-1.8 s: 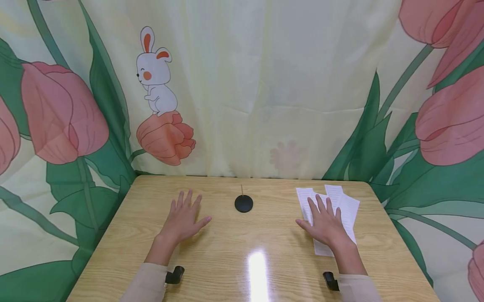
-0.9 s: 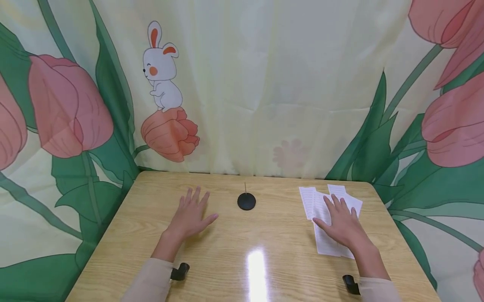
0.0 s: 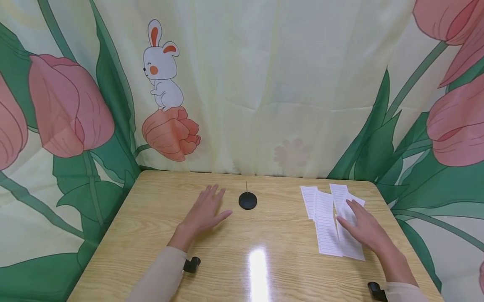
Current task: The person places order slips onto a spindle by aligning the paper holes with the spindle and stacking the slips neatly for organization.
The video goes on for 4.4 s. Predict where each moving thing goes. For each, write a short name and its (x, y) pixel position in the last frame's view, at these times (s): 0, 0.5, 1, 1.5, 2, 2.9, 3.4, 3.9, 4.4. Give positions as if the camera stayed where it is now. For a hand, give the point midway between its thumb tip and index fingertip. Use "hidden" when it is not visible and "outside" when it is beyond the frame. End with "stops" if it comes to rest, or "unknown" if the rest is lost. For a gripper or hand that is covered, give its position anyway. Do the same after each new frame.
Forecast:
white printed order slip: (349, 238) (349, 238) (349, 238) (349, 238) (348, 237) (349, 236) (349, 235) (350, 233) (352, 228)
left hand: (230, 201) (238, 198) (245, 198) (248, 199) stops
right hand: (346, 211) (358, 217) (361, 229) (361, 239) (359, 243) (360, 242) (361, 239) (364, 235) (367, 230)

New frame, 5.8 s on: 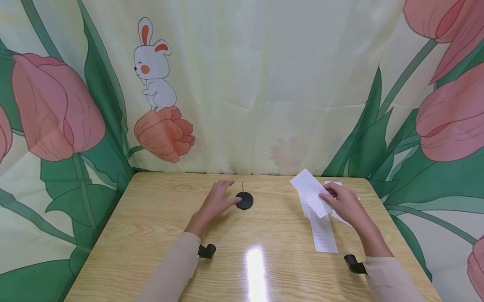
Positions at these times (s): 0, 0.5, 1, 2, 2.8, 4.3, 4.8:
white printed order slip: (312, 193) (299, 188) (289, 186) (276, 187) (263, 182) stops
left hand: (240, 191) (244, 182) (258, 176) (258, 178) (245, 175) (243, 179) (243, 179)
right hand: (324, 194) (310, 188) (300, 187) (287, 189) (275, 182) stops

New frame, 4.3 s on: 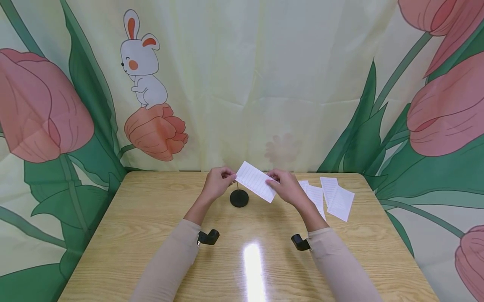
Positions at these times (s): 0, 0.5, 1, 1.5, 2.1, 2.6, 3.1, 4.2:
white printed order slip: (256, 182) (256, 183) (256, 185) (255, 190) (254, 199) (254, 205) stops
left hand: (238, 177) (238, 177) (239, 178) (238, 182) (239, 189) (241, 194) stops
right hand: (269, 180) (268, 182) (269, 185) (267, 191) (266, 202) (267, 208) (268, 210) (318, 217)

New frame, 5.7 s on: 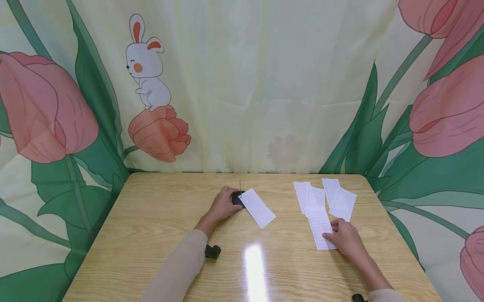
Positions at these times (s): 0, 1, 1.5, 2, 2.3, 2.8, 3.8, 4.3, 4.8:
white printed order slip: (321, 230) (324, 228) (322, 217) (308, 198) (299, 191) (287, 184) (265, 180) (262, 181) (259, 184)
right hand: (332, 232) (335, 227) (333, 214) (320, 198) (311, 191) (298, 183) (276, 180) (272, 181) (270, 183)

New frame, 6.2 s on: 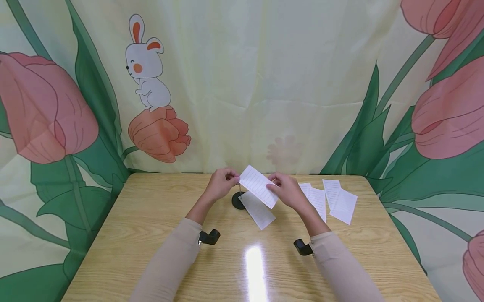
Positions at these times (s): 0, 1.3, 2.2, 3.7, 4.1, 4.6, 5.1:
white printed order slip: (259, 186) (258, 194) (258, 205) (258, 210) stops
left hand: (241, 179) (242, 185) (243, 193) (243, 195) (243, 197) (243, 200) (243, 201)
right hand: (270, 184) (270, 193) (269, 205) (279, 204) (301, 198) (334, 207) (353, 213)

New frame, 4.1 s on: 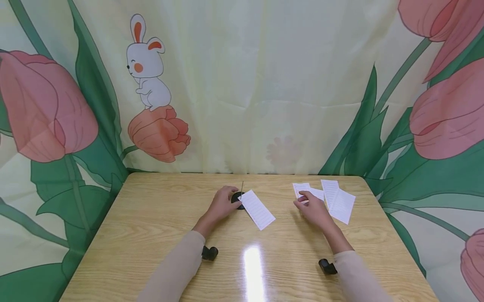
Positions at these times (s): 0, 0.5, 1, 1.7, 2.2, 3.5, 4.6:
white printed order slip: (342, 206) (342, 206) (342, 204) (344, 206) (344, 207) (346, 206) (340, 189)
right hand: (300, 198) (332, 207) (351, 213) (356, 217) (359, 219) (362, 216) (354, 199)

